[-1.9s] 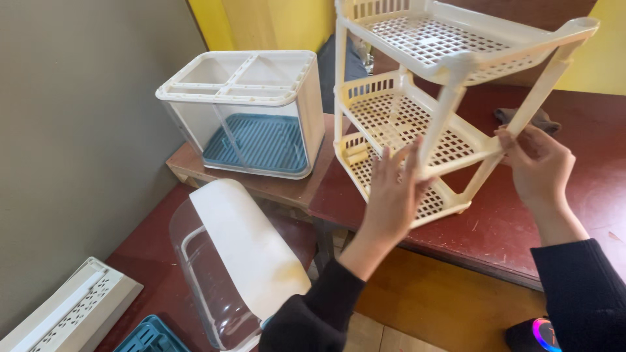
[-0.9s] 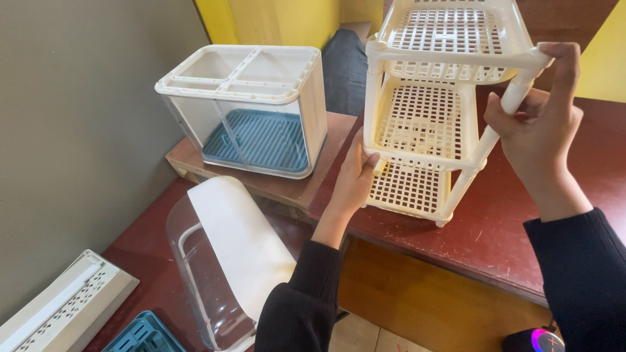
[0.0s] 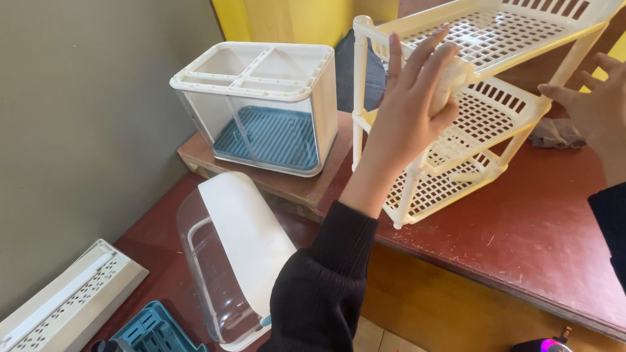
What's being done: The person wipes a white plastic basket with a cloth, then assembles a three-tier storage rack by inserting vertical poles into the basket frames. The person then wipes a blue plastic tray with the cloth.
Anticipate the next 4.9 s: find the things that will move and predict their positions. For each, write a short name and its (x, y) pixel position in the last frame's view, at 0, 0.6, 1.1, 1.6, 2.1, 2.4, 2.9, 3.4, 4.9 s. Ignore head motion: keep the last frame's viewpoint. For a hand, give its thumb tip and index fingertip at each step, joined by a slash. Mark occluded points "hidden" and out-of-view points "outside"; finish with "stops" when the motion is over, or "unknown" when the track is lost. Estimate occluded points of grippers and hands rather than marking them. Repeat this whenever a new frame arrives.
cream three-tier plastic rack: (465, 117) (461, 122) (455, 123) (459, 122) (459, 122) (458, 125) (455, 123) (447, 125) (439, 93)
left hand: (456, 101)/(456, 51) (389, 83)/(386, 43) (384, 112)/(364, 77) (386, 100)/(367, 67) (389, 71)/(373, 37) (394, 87)/(371, 50) (388, 156)/(361, 119) (387, 155)/(364, 119) (389, 89)/(365, 71)
right hand: (546, 93)/(585, 62) (560, 71)/(558, 69) (568, 84)/(560, 88) (575, 86)/(561, 96) (586, 84)/(566, 96) (571, 94)/(561, 103) (542, 164)/(570, 160) (442, 191)/(471, 171) (405, 175)/(421, 168)

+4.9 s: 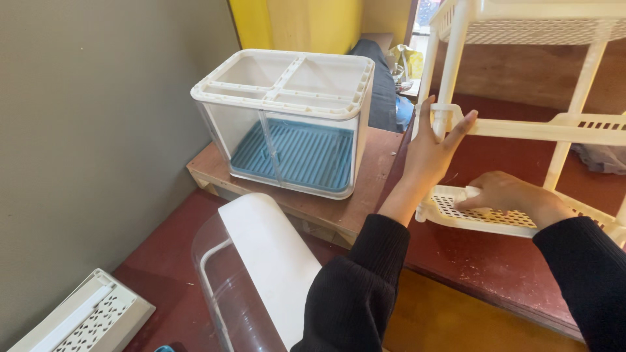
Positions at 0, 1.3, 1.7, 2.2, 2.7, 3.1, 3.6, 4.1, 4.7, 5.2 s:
cream three-tier plastic rack: (528, 127) (500, 133) (498, 141) (493, 143) (491, 143) (492, 141) (496, 137) stops
short cream plastic rack leg: hidden hidden hidden hidden hidden hidden outside (609, 248) (623, 254) outside
short cream plastic rack leg: hidden hidden hidden hidden hidden hidden outside (608, 232) (611, 236) (589, 215)
short cream plastic rack leg: hidden hidden hidden hidden hidden hidden outside (592, 248) (595, 249) (600, 241)
short cream plastic rack leg: hidden hidden hidden hidden hidden hidden outside (617, 256) (621, 258) (609, 255)
left hand: (473, 122)/(430, 98) (451, 96)/(429, 97) (448, 104)/(438, 108) (448, 106)/(436, 81) (455, 104)/(435, 94) (455, 91)/(440, 84) (587, 177)/(584, 145) (586, 259)/(599, 230) (583, 263)/(591, 236) (585, 249)/(583, 235)
right hand: (460, 209)/(473, 201) (540, 154)/(556, 139) (540, 148)/(555, 136) (541, 147)/(556, 137) (540, 147)/(553, 139) (539, 147)/(555, 138) outside (592, 257)/(601, 238) (586, 264)/(617, 224) outside

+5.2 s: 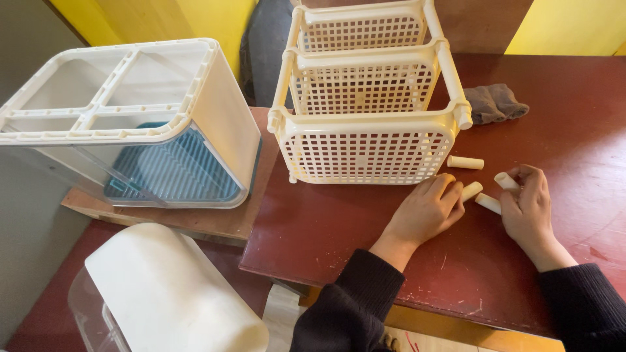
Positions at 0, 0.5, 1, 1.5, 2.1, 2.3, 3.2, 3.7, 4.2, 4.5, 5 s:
short cream plastic rack leg: (507, 182) (486, 170) (451, 139) (459, 130) (438, 123) (434, 116) (423, 115) (445, 113) (461, 113) (466, 103) (466, 103)
short cream plastic rack leg: (466, 162) (466, 162) (466, 162) (466, 162) (466, 162) (466, 162) (466, 162) (466, 162) (466, 162) (470, 175) (453, 171)
left hand: (460, 201)/(457, 187) (428, 159)/(433, 131) (384, 137)/(374, 108) (380, 131)/(372, 103) (381, 139)/(369, 105) (382, 141)/(368, 107) (383, 136)/(373, 101) (387, 137)/(375, 103) (385, 139)/(377, 100) (400, 129)/(388, 99) (398, 131)/(391, 105)
right hand: (509, 190)/(516, 173) (488, 179)/(510, 162) (479, 155)/(498, 148) (486, 153)/(506, 145) (471, 135)/(488, 134) (475, 123)/(483, 131) (457, 129)/(479, 118) (492, 109)/(473, 137) (512, 115)/(478, 130) (469, 178)/(467, 160) (453, 180)/(467, 168)

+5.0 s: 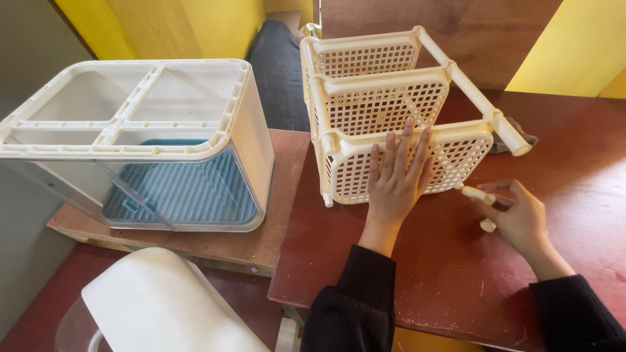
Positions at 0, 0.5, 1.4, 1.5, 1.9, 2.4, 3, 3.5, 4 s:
cream three-tier plastic rack: (388, 110) (389, 110) (386, 107) (387, 106) (381, 108) (388, 101) (406, 99) (409, 99) (406, 106)
short cream plastic rack leg: (478, 195) (473, 197) (464, 191) (464, 191) (457, 190) (465, 184) (482, 201) (484, 202) (474, 193)
short cream plastic rack leg: (488, 225) (488, 225) (488, 225) (488, 225) (488, 225) (488, 225) hidden hidden (466, 211)
left hand: (431, 155)/(429, 130) (426, 158)/(428, 132) (467, 113)/(438, 137) (468, 115)/(438, 140) (463, 116)/(428, 138) (466, 114)/(426, 134) (462, 102)/(411, 123) (465, 111)/(415, 129) (479, 120)/(433, 135)
right hand: (477, 203)/(489, 192) (469, 204)/(481, 193) (461, 201)/(471, 192) (461, 199)/(469, 191) (454, 197)/(463, 189) (457, 188)/(467, 183) (464, 221)/(467, 163) (466, 222)/(469, 166) (480, 222)/(478, 201)

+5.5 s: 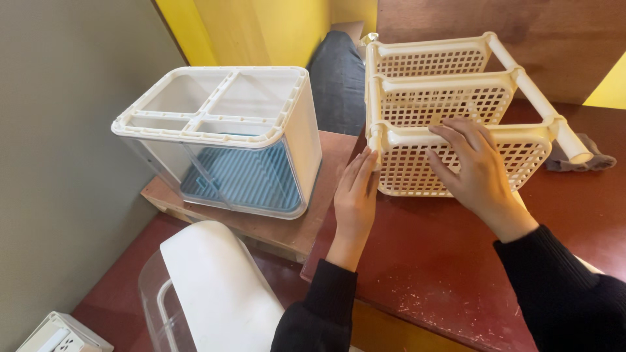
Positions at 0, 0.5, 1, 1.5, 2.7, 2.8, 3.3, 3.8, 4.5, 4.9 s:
cream three-tier plastic rack: (448, 111) (442, 112) (445, 112) (444, 111) (455, 120) (462, 122) (464, 125) stops
short cream plastic rack leg: (376, 147) (372, 149) (376, 148) (376, 145) (541, 191) stops
short cream plastic rack leg: (589, 266) hidden hidden hidden (544, 254) (527, 252) (492, 242) (504, 237) (504, 234) (512, 254)
left hand: (377, 170)/(372, 152) (379, 168)/(375, 148) (385, 167)/(361, 121) (384, 161)/(370, 123) (477, 198)/(456, 172) (488, 203)/(473, 181) (505, 211)/(497, 208) (517, 212)/(511, 206) (518, 216)/(509, 211) (491, 222)/(503, 205)
right hand: (430, 154)/(435, 130) (386, 164)/(418, 133) (383, 176)/(418, 133) (379, 169)/(417, 141) (538, 268)/(543, 247) (518, 264)/(524, 244) (484, 257)/(490, 241) (491, 255)/(494, 237) (489, 252)/(497, 237) (543, 232)/(557, 218)

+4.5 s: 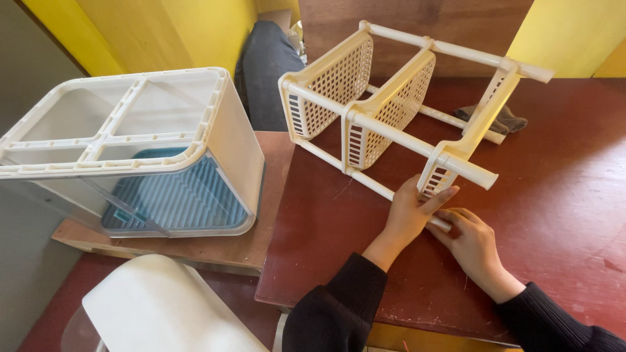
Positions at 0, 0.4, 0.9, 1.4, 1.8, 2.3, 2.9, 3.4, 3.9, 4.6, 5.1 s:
cream three-tier plastic rack: (393, 111) (398, 111) (401, 108) (446, 88) (496, 91) (490, 116) (418, 82) (414, 49) (399, 44) stops
short cream plastic rack leg: (439, 223) (446, 256) (446, 256) (446, 256) hidden hidden hidden hidden hidden hidden hidden
left hand: (454, 191)/(445, 187) (432, 199)/(440, 182) (434, 202)/(444, 184) (373, 191)/(381, 186) (443, 224)/(405, 180) (398, 234)/(370, 195) (343, 168)/(321, 145) (352, 127)/(332, 104) (349, 107)/(327, 84) (374, 220)/(346, 196) (275, 329)/(250, 307)
right hand: (434, 227)/(439, 212) (477, 200)/(487, 186) (490, 169)/(506, 127) (481, 187)/(460, 175) (484, 210)/(466, 198) (575, 192)/(603, 158) (488, 154)/(501, 135) (472, 115)/(476, 116) (461, 126)/(465, 104) (411, 218)/(407, 185) (305, 335)/(287, 301)

